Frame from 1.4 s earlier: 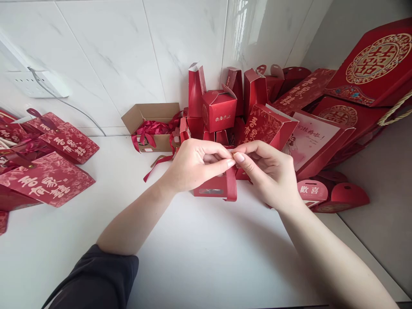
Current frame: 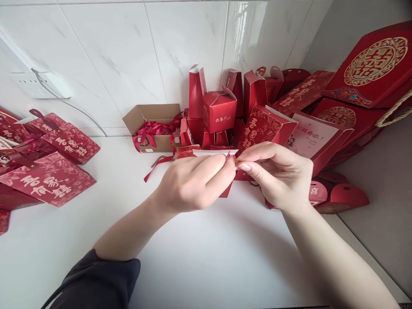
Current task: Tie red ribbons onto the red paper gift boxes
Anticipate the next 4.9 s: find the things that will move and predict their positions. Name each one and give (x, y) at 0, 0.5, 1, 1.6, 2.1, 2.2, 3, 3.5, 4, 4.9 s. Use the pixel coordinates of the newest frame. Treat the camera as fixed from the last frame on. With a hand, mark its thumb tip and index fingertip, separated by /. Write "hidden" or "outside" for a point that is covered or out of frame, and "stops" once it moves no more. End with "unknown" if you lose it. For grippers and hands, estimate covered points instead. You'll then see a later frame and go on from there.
red paper gift box with window: (222, 185) (222, 185) (222, 185) (215, 180) (212, 179) (213, 179) (200, 196) (197, 182) (206, 179) (210, 180)
short red ribbon strap: (230, 159) (234, 180) (217, 158) (242, 152) (210, 222) (213, 221) (242, 211) (232, 204) (214, 182) (222, 178)
left hand: (224, 165)/(228, 171) (235, 164)/(236, 165) (224, 163)/(228, 133) (220, 166)/(224, 147) (208, 158)/(201, 168) (208, 165)/(199, 176) (204, 159)/(215, 173) (189, 186)/(194, 151) (199, 168)/(209, 153) (208, 174)/(207, 155)
right hand: (240, 166)/(243, 164) (244, 166)/(247, 164) (238, 152)/(233, 152) (262, 142)/(261, 144) (217, 215)/(222, 225) (224, 225)/(231, 241) (250, 215)/(250, 220) (231, 198)/(235, 204) (219, 179)/(222, 181) (229, 163)/(228, 163)

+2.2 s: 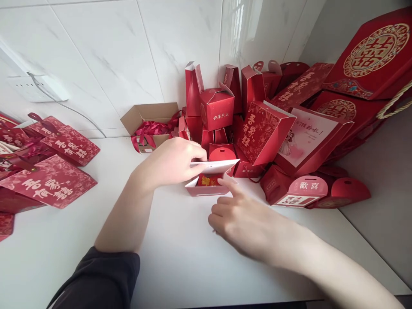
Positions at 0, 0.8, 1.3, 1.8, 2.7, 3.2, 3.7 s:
red paper gift box with window: (211, 178) (198, 195) (195, 181) (205, 177) (209, 178) (209, 179) (212, 178)
short red ribbon strap: (212, 219) (240, 209) (230, 202) (213, 181) (220, 176) (219, 173) (222, 150)
left hand: (205, 163)/(197, 175) (201, 158)/(213, 171) (188, 185)/(191, 150) (197, 167)/(207, 151) (206, 173)/(206, 153) (204, 164)/(206, 165) (211, 163)/(214, 164)
right hand: (224, 223)/(231, 238) (248, 212)/(248, 217) (230, 196)/(233, 202) (217, 177)/(220, 179) (227, 161)/(226, 160) (225, 161)/(225, 161) (241, 144)/(244, 146)

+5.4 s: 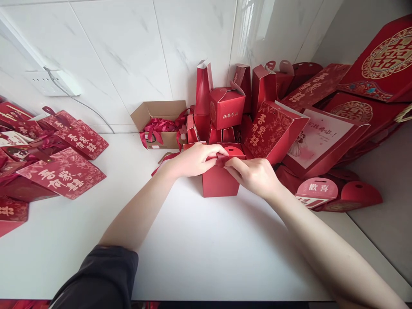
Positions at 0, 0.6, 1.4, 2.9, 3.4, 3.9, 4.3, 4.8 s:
short red ribbon strap: (222, 161) (225, 151) (223, 157) (225, 161) (227, 156) (228, 155) (234, 158) (230, 156)
right hand: (231, 164)/(231, 167) (235, 160)/(230, 161) (230, 197)/(225, 204) (228, 166)/(230, 165) (233, 163)/(227, 164) (232, 163)/(228, 166) (229, 162)/(231, 154) (230, 163)/(232, 162)

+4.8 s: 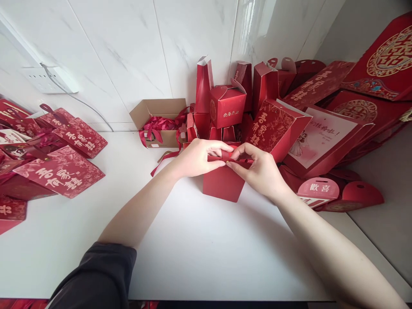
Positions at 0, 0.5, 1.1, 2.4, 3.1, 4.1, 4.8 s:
red paper gift box with window: (223, 181) (222, 187) (221, 200) (221, 200) (224, 187) (222, 181) (222, 181)
short red ribbon strap: (230, 155) (226, 155) (223, 169) (222, 173) (226, 152) stops
left hand: (227, 165)/(234, 151) (226, 171)/(235, 154) (218, 185)/(242, 154) (219, 185)/(224, 177) (227, 167)/(226, 164) (225, 165)/(225, 163) (228, 166)/(221, 162)
right hand: (231, 163)/(233, 161) (239, 155)/(237, 156) (229, 172)/(227, 175) (229, 177)/(227, 179) (233, 163)/(233, 165) stops

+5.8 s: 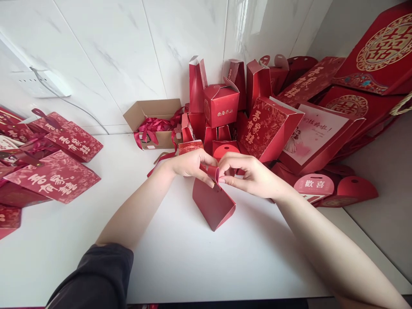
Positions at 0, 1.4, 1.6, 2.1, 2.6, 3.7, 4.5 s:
red paper gift box with window: (214, 202) (217, 190) (218, 188) (218, 187) (218, 186) (219, 183) (218, 179)
short red ribbon strap: (214, 173) (216, 165) (217, 161) (220, 160) (217, 159) (220, 155) (216, 144)
left hand: (215, 188)/(217, 181) (210, 173)/(211, 177) (216, 174)/(214, 172) (221, 173)/(215, 175) (220, 171)/(212, 175) (219, 165)/(217, 170) (216, 155)/(210, 162)
right hand: (221, 179)/(220, 181) (226, 172)/(226, 171) (226, 169)/(226, 172) (225, 166)/(228, 169) (226, 169)/(226, 168) (227, 165)/(228, 167) (229, 158)/(229, 157)

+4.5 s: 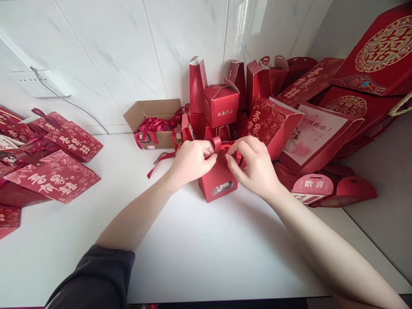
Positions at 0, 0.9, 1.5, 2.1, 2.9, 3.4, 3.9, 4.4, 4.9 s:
short red ribbon strap: (216, 144) (219, 148) (219, 149) (220, 150) (222, 150) (222, 151) (220, 150) stops
left hand: (216, 155)/(209, 162) (215, 159)/(204, 163) (215, 160)/(205, 166) (215, 160)/(205, 166) (222, 164)/(212, 166) (219, 161)/(206, 167) stops
right hand: (229, 158)/(229, 157) (226, 159)/(228, 161) (222, 161)/(224, 160) (223, 159)/(225, 163) (225, 159)/(228, 164) (226, 159)/(228, 164) (226, 157)/(229, 165) (223, 162)/(226, 165) (223, 163)/(224, 163)

